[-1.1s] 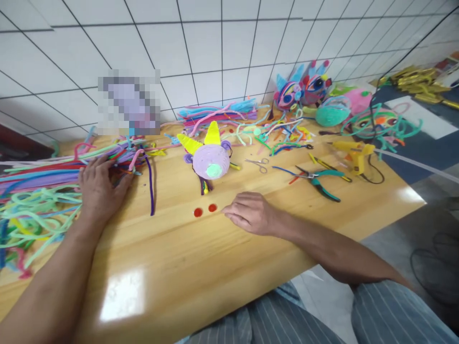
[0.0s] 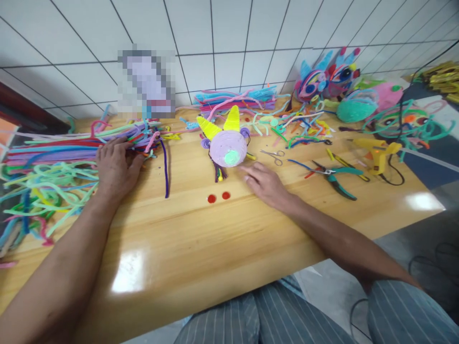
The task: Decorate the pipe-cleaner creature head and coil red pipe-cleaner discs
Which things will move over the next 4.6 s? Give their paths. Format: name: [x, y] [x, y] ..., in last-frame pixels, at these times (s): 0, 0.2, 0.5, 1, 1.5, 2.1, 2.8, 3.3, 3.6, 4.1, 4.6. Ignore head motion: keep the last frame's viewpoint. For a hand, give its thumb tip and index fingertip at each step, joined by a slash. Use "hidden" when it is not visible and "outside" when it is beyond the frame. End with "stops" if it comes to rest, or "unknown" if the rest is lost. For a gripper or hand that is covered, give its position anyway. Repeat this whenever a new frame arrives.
left hand: [144, 153]/[136, 144] [145, 153]/[136, 144] [143, 154]/[137, 142] [144, 154]/[142, 141] [144, 153]/[141, 140] [138, 151]/[141, 142] [131, 147]/[137, 149] [134, 149]/[141, 150] stops
right hand: [244, 177]/[235, 170] [247, 177]/[236, 172] [214, 193]/[197, 181] [194, 158]/[190, 155] [185, 147]/[184, 142] [166, 136]/[162, 137] [147, 134]/[145, 131] [150, 140]/[147, 141] [145, 136]/[146, 135] [139, 136]/[142, 135] [145, 135]/[146, 137]

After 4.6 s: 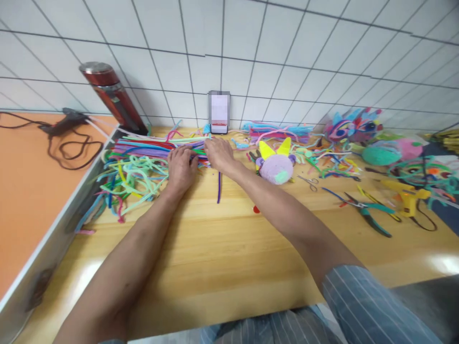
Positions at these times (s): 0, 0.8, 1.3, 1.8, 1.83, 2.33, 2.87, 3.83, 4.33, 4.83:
left hand: [196, 157]/[198, 156] [196, 158]/[196, 147] [197, 160]/[199, 150] [196, 162]/[197, 158] [196, 162]/[197, 158] [199, 163]/[197, 152] [197, 162]/[197, 156] stops
right hand: [207, 147]/[204, 148] [210, 154]/[206, 151] [208, 158]/[204, 159] [216, 136]/[209, 137] [216, 136]/[209, 137] [206, 147]/[199, 150] [205, 149]/[206, 150] [207, 146]/[204, 149] [207, 146]/[198, 138] [208, 145]/[206, 147]

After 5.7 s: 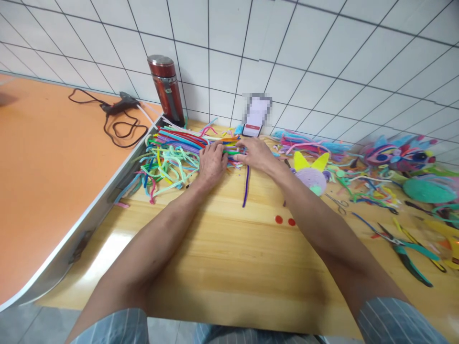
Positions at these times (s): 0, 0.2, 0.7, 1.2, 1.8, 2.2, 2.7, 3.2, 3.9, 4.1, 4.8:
red pipe cleaner: hidden hidden hidden hidden hidden hidden hidden hidden hidden [240, 163] [308, 258]
left hand: [225, 154]/[227, 150] [223, 153]/[226, 151] [227, 159]/[231, 159] [226, 159]/[233, 155] [224, 158]/[230, 155] [224, 157]/[232, 153] [224, 158]/[232, 155] [226, 158]/[231, 152] [224, 158]/[227, 151] stops
right hand: [235, 155]/[235, 149] [239, 150]/[238, 149] [240, 143]/[237, 143] [242, 142]/[239, 138] [241, 154]/[236, 147] [242, 152]/[237, 145] [239, 153]/[237, 152] [238, 153]/[235, 152] [247, 155]/[241, 153] [262, 170]/[255, 170] [407, 298]/[406, 305]

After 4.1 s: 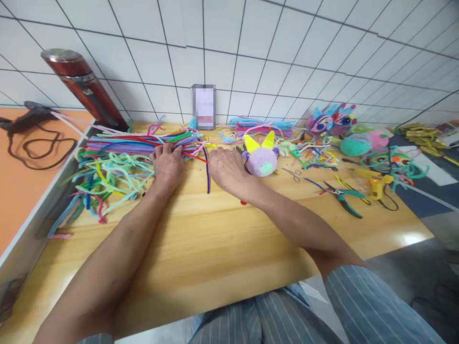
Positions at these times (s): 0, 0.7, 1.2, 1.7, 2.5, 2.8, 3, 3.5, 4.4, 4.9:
red pipe cleaner: [195, 158] [267, 227] [277, 224] [214, 159] hidden hidden hidden hidden hidden hidden
pink, blue and purple pipe-cleaner bundle: [261, 127] [261, 127] [261, 127] [261, 127] [261, 127] [261, 127] [261, 127] [260, 126] [266, 113] [266, 108]
left hand: [180, 156]/[183, 147] [181, 146]/[181, 148] [249, 215]/[242, 205] [171, 166]/[176, 164] [177, 147]/[174, 140] [175, 145]/[176, 139] [182, 138]/[180, 127] [196, 143]/[195, 137] [194, 135]/[194, 130] [232, 127]/[235, 131]
right hand: [216, 159]/[213, 161] [337, 233]/[338, 238] [332, 231]/[330, 235] [302, 209]/[301, 208] [288, 194]/[286, 197] [292, 193]/[290, 196] [305, 166]/[302, 169] [260, 132]/[259, 122] [271, 111]/[276, 118] [271, 111]/[277, 116]

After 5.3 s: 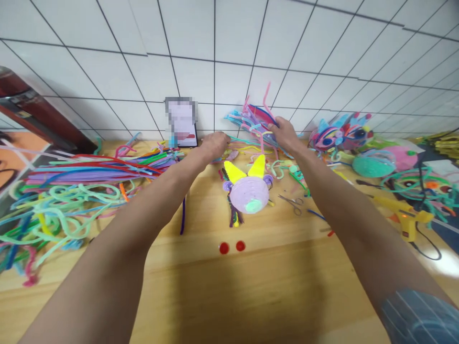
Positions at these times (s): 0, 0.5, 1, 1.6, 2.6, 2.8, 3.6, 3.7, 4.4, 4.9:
long yellow pipe cleaner: [252, 145] [248, 145] [216, 117] hidden [383, 299] [357, 269] [353, 270] [303, 243] [316, 257] [323, 264]
crumpled yellow pipe cleaner: hidden hidden hidden hidden hidden hidden [391, 194] [391, 194] [354, 168] [367, 168]
pink, blue and purple pipe-cleaner bundle: [257, 118] [258, 123] [258, 137] [264, 144] stops
left hand: [226, 144]/[224, 149] [224, 140]/[225, 143] [178, 115]/[173, 118] [255, 254]/[246, 257] [301, 320]/[277, 330] [295, 310]/[273, 323] [295, 325]/[270, 342] [291, 318]/[269, 336] [290, 332]/outside [292, 339]/outside
right hand: [264, 120]/[271, 129] [262, 124]/[271, 130] [259, 138]/[261, 135] [348, 234]/[301, 207] [312, 221]/[303, 223] [307, 218]/[299, 219] [317, 216]/[305, 223] [322, 204]/[316, 209] [358, 167]/[351, 166] [364, 164]/[372, 165]

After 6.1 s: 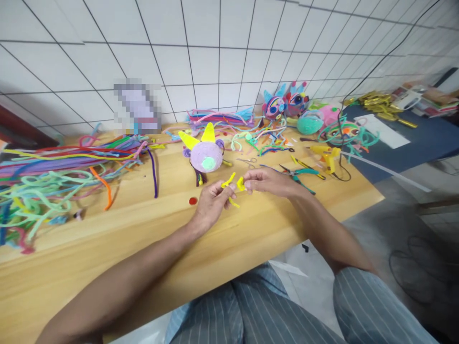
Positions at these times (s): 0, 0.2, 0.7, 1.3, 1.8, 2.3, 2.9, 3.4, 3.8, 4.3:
crumpled yellow pipe cleaner: [236, 185] [235, 187] [236, 187] [243, 201] [272, 151] [283, 127] hidden hidden hidden hidden
left hand: [239, 184]/[233, 195] [239, 186]/[234, 197] [236, 188]/[235, 198] [244, 198]/[242, 207] [248, 206]/[247, 196] [249, 216]/[253, 218] stops
right hand: [243, 186]/[245, 188] [244, 189]/[248, 194] [246, 184]/[250, 187] [242, 199]/[237, 198] [276, 145]/[278, 153] [290, 131]/[284, 130] [288, 127]/[284, 127] [289, 127]/[286, 131] [285, 132]/[282, 131] [278, 145]/[270, 145]

